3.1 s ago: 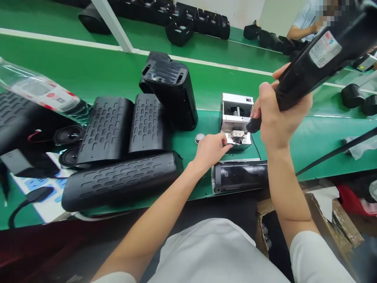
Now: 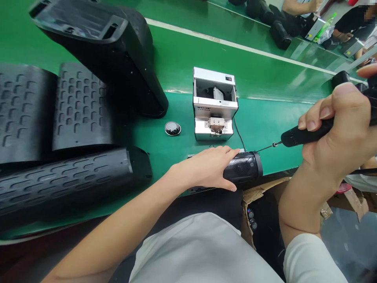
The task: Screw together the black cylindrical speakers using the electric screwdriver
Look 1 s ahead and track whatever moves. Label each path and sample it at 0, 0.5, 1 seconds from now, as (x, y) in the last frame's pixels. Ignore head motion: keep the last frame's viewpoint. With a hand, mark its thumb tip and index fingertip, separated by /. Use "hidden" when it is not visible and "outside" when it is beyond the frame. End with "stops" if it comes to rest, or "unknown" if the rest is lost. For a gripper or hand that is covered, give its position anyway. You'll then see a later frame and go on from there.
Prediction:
left hand: (234, 189)/(239, 152) (238, 155)/(236, 149) (205, 138)/(197, 134)

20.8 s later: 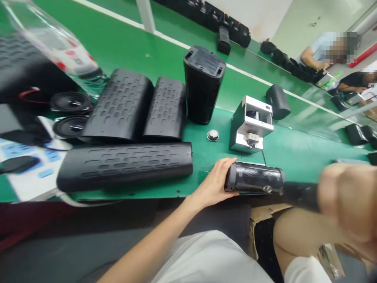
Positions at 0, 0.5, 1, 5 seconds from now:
black electric screwdriver: hidden (342, 98) (320, 97) hidden
black cylindrical speaker with mesh grille: (254, 178) (253, 178) (252, 178) (247, 171)
left hand: (236, 191)/(237, 157) (235, 193)/(237, 158) (235, 193)/(236, 157) (21, 78)/outside

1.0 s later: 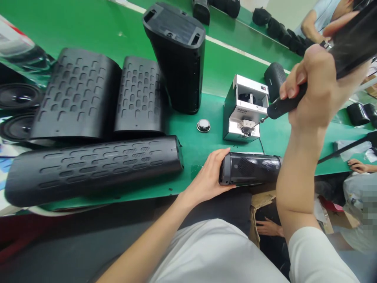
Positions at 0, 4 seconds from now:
black cylindrical speaker with mesh grille: (251, 169) (245, 161)
left hand: (233, 185)/(231, 148) outside

